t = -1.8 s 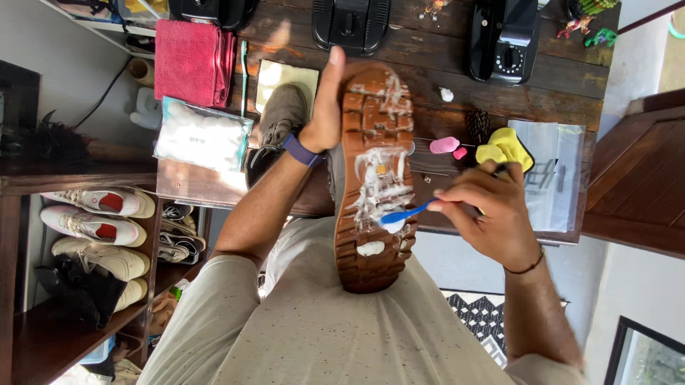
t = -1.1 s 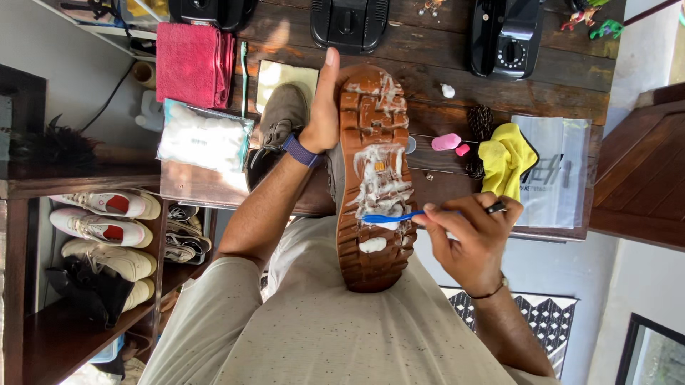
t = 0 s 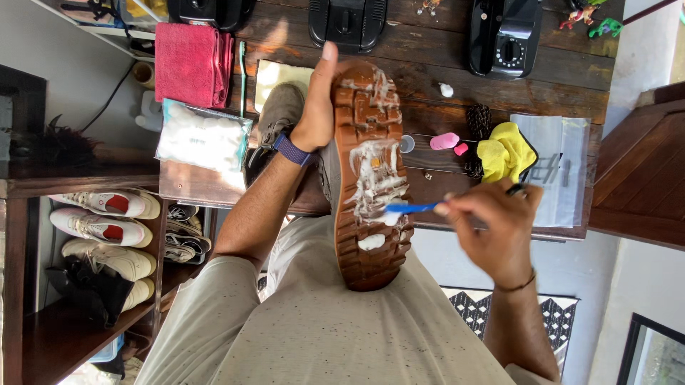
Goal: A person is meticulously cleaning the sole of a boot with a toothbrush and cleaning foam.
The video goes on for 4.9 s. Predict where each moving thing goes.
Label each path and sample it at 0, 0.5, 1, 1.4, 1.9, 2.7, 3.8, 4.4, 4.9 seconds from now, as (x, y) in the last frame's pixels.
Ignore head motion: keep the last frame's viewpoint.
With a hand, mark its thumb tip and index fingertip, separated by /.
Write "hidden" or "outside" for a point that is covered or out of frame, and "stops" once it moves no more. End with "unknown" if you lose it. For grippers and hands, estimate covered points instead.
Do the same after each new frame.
blue toothbrush: (437, 207) (432, 200) (425, 220) (412, 223) (437, 208) (429, 200) (382, 219) (407, 213) (434, 211)
left hand: (331, 51)/(382, 80) (332, 77)/(345, 60) (317, 58)/(377, 76) (320, 70)/(359, 66) (321, 54)/(381, 79) (336, 47)/(390, 82) (348, 81)/(350, 50) (348, 84)/(358, 59) (340, 56)/(392, 87)
right hand: (430, 211)/(442, 213) (428, 203)/(438, 205) (419, 224)/(432, 221) (412, 225)/(433, 226) (431, 208)/(450, 211) (418, 206)/(435, 207) (387, 219)/(405, 220) (412, 213)/(431, 211) (426, 212)/(444, 210)

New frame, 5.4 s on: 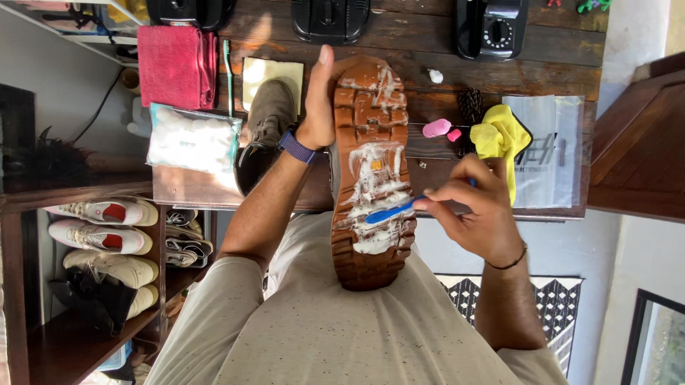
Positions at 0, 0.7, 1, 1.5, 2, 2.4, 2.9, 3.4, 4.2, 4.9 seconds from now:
boot with foamy brown sole: (372, 173) (369, 176) (365, 175) (365, 163) (394, 161) (418, 169) (462, 176) (467, 183) (364, 179) (349, 179)
blue toothbrush: (413, 203) (449, 194) (450, 206) (429, 201) (408, 208) (467, 207) (487, 218) (505, 216) (440, 203) (402, 211)
left hand: (325, 51)/(383, 71) (329, 85)/(338, 66) (315, 73)/(352, 67) (313, 48)/(363, 55) (361, 35)/(406, 60) (387, 79)/(386, 43) (423, 60)/(463, 88) (420, 75)/(460, 101) (307, 62)/(366, 82) (304, 73)/(337, 73)
right hand: (423, 205)/(441, 197) (443, 199)/(462, 193) (442, 208)/(459, 203) (420, 208)/(435, 202) (410, 206)/(428, 205) (461, 211)/(480, 206) (486, 222)/(502, 214) (505, 215)/(522, 208) (432, 209)/(447, 204) (400, 212)/(418, 206)

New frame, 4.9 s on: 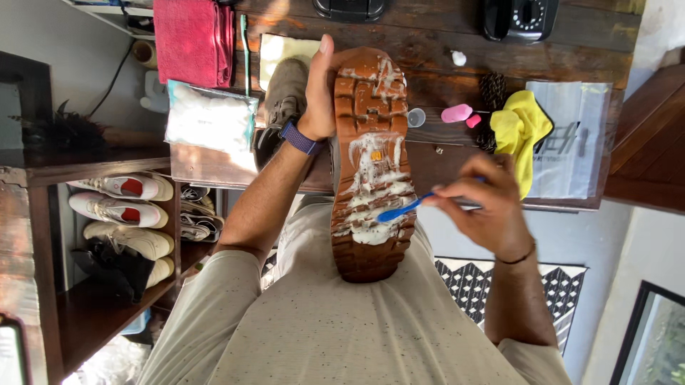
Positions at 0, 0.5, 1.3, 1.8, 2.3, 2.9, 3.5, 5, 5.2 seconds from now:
boot with foamy brown sole: (371, 165) (423, 164) (424, 150) (415, 145) (409, 148) (418, 140) (413, 146) (413, 151) (407, 149)
blue toothbrush: (423, 199) (444, 208) (466, 202) (457, 200) (449, 201) (496, 179) (488, 186) (439, 209) (453, 204)
left hand: (331, 54)/(365, 55) (391, 54)/(422, 66) (378, 32)/(422, 37) (373, 44)/(383, 13) (370, 50)/(367, 17) (373, 16)/(414, 38) (372, 34)/(401, 43) (371, 40)/(387, 56) (364, 41)/(389, 44)
right hand: (421, 200)/(439, 194) (452, 210)/(470, 200) (466, 205)/(481, 200) (454, 201)/(473, 199) (451, 204)/(470, 196) (489, 185)/(508, 180) (488, 186)/(505, 180) (444, 209)/(462, 204) (451, 206)/(470, 202)

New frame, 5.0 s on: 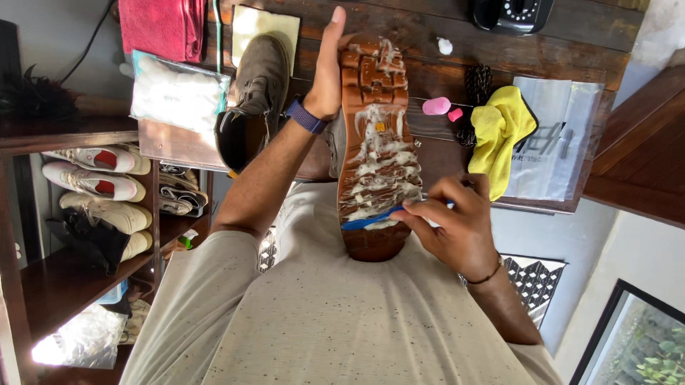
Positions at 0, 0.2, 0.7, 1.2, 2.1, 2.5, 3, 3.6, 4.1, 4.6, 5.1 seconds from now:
boot with foamy brown sole: (376, 149) (371, 146) (374, 147) (380, 156) (376, 161) (377, 162) (381, 161) (380, 163) (380, 158) (366, 157) (367, 159)
blue toothbrush: (392, 213) (406, 209) (410, 207) (375, 217) (369, 195) (376, 191) (403, 136) (381, 180) (396, 154) (396, 211) (424, 166)
left hand: (332, 27)/(353, 45) (325, 28)/(357, 32) (339, 47)/(337, 12) (384, 37)/(394, 16) (390, 38)/(376, 64) (385, 37)/(383, 59) (382, 38)/(384, 60) (387, 45)/(377, 65) (376, 47)/(375, 64) (339, 51)/(349, 61) (333, 50)/(343, 65)
right hand: (397, 214)/(414, 210) (404, 211)/(422, 208) (404, 209)/(420, 204) (366, 162)/(384, 184) (363, 136)/(379, 153) (375, 128)/(390, 148) (407, 92)/(416, 111) (378, 130)/(393, 148) (410, 104)/(422, 126) (402, 158)/(412, 180) (427, 134)/(433, 155)

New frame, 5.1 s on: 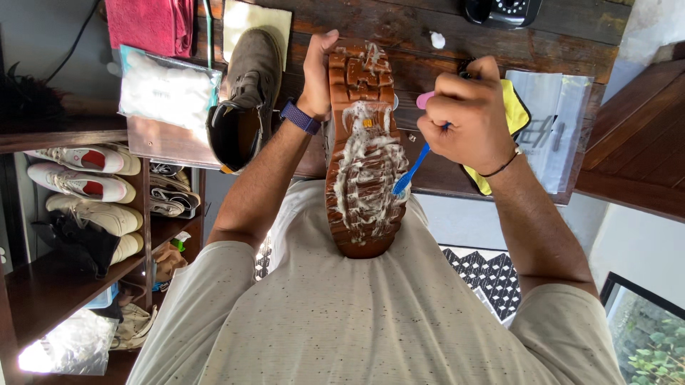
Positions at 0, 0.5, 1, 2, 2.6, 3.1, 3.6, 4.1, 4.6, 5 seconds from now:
boot with foamy brown sole: (365, 150) (368, 153) (369, 150) (337, 136) (340, 142) (343, 140) (352, 145) stops
blue toothbrush: (424, 153) (394, 201) (416, 131) (400, 198) (401, 205) (413, 193) (382, 209) (409, 190) (398, 192) (410, 174)
left hand: (329, 37)/(339, 52) (336, 41)/(347, 53) (342, 32)/(363, 50) (259, 31)/(285, 27) (253, 33)/(277, 36) (266, 22)/(310, 55) (285, 31)/(298, 40) (283, 26)/(299, 41) (293, 29)/(307, 15) (286, 27)/(304, 11)
right hand: (427, 120)/(434, 141) (395, 140)/(410, 163) (420, 84)/(436, 107) (432, 158)/(444, 180) (430, 169)/(440, 192) (425, 164)/(438, 185) (402, 165)/(416, 187) (423, 159)/(439, 175) (413, 160)/(427, 179) (427, 143)/(440, 162)

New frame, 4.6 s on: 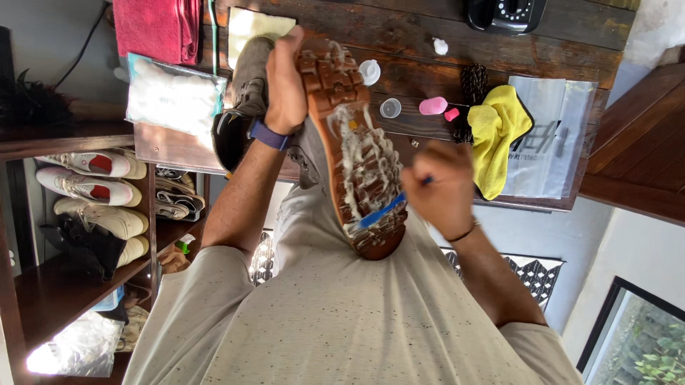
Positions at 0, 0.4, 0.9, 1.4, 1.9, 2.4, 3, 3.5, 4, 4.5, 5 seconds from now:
boot with foamy brown sole: (352, 150) (353, 150) (352, 151) (355, 152) (348, 150) (343, 150) (345, 149) (350, 148) (352, 150) (341, 147) (389, 96)
blue toothbrush: (397, 201) (409, 184) (412, 195) (405, 208) (418, 204) (440, 190) (435, 192) (423, 190) (403, 207) (483, 171) (507, 148)
left hand: (293, 42)/(308, 27) (287, 40)/(305, 23) (279, 40)/(325, 51) (281, 41)/(331, 51) (271, 46)/(313, 61) (262, 42)/(295, 59) (260, 41)/(307, 59) (274, 41)/(322, 54) (285, 40)/(334, 47) (257, 39)/(291, 68) (269, 69)/(300, 61)
right hand: (412, 170)/(426, 189) (426, 153)/(439, 172) (430, 163)/(444, 184) (433, 166)/(447, 187) (447, 175)/(457, 194) (454, 164)/(464, 185) (456, 162)/(465, 184) (443, 158)/(453, 180) (433, 165)/(444, 188) (503, 138)/(499, 166) (554, 126)/(467, 85)

